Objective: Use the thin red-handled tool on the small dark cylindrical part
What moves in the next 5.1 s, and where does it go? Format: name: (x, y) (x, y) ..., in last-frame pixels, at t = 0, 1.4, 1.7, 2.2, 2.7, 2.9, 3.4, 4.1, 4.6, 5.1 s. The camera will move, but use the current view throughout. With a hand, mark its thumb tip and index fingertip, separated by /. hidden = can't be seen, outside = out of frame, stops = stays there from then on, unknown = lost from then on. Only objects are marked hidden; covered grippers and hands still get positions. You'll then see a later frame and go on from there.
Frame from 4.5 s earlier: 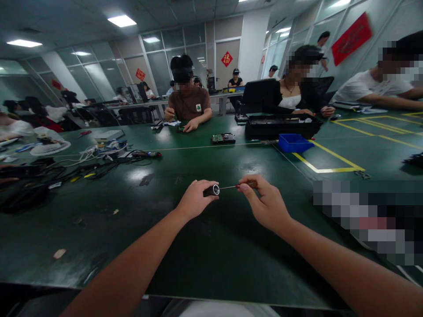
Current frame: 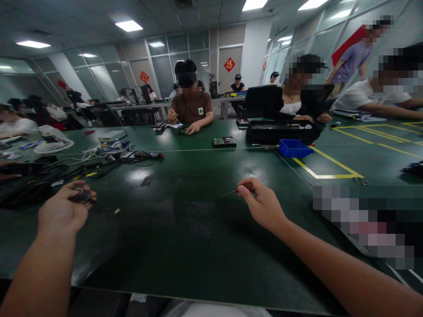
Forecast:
right hand: (240, 187)/(238, 187) (244, 187)/(239, 184) (240, 189)/(235, 186) (239, 194)/(234, 191) (236, 189)/(231, 183) (232, 185)/(228, 188) (236, 183)/(232, 181) (243, 175)/(239, 180) (235, 188)/(232, 186) (234, 189)/(231, 187)

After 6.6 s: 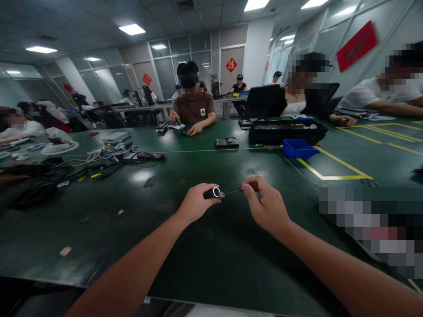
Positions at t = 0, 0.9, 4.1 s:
small dark cylindrical part with silver rim: (212, 193) (215, 206) (37, 220)
left hand: (220, 201)/(220, 188) (222, 212)/(219, 207) (45, 219)/(39, 210)

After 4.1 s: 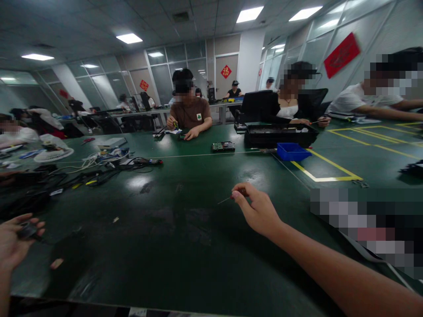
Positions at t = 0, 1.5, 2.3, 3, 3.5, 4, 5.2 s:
small dark cylindrical part with silver rim: (27, 232) (80, 201) (211, 197) stops
left hand: (35, 230)/(30, 220) (83, 199)/(81, 188) (213, 207)/(217, 188) (216, 205)/(219, 193) stops

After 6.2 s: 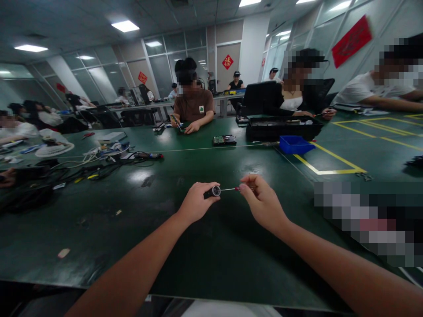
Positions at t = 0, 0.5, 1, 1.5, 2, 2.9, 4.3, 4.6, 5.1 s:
right hand: (240, 185)/(239, 183) (247, 175)/(243, 180) (238, 186)/(237, 186) (242, 187)/(235, 178) (247, 176)/(242, 179) (238, 187)/(238, 187) (243, 177)/(241, 183) (240, 181)/(240, 185) (239, 183)/(239, 188)

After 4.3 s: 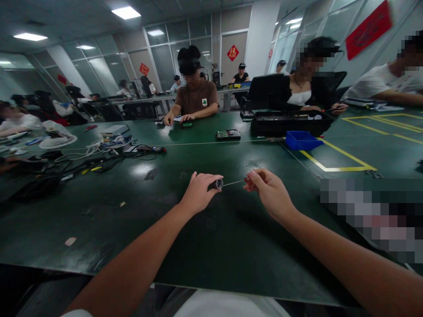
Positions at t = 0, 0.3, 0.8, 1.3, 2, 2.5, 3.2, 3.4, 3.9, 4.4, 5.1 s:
small dark cylindrical part with silver rim: (215, 185) (217, 186) (218, 186) (219, 189) (218, 185) (217, 186) (217, 187) (218, 187) (217, 187) (217, 187) (222, 197)
small round metal disc: hidden hidden hidden hidden hidden hidden hidden hidden hidden (227, 193) (232, 200)
left hand: (219, 190)/(223, 178) (222, 191)/(225, 179) (224, 193)/(226, 181) (223, 194)/(227, 183) (222, 190)/(226, 179) (220, 191)/(225, 181) (220, 191)/(225, 181) (220, 191)/(225, 180) (219, 191)/(225, 181) (221, 193)/(223, 182) (232, 199)/(232, 196)
right hand: (249, 172)/(246, 178) (246, 176)/(245, 180) (245, 178)/(244, 183) (248, 178)/(241, 179) (255, 168)/(250, 174) (251, 172)/(247, 176) (245, 183)/(242, 181) (243, 184)/(240, 184) (252, 179)/(249, 178) (248, 179)/(245, 180) (256, 176)/(252, 174)

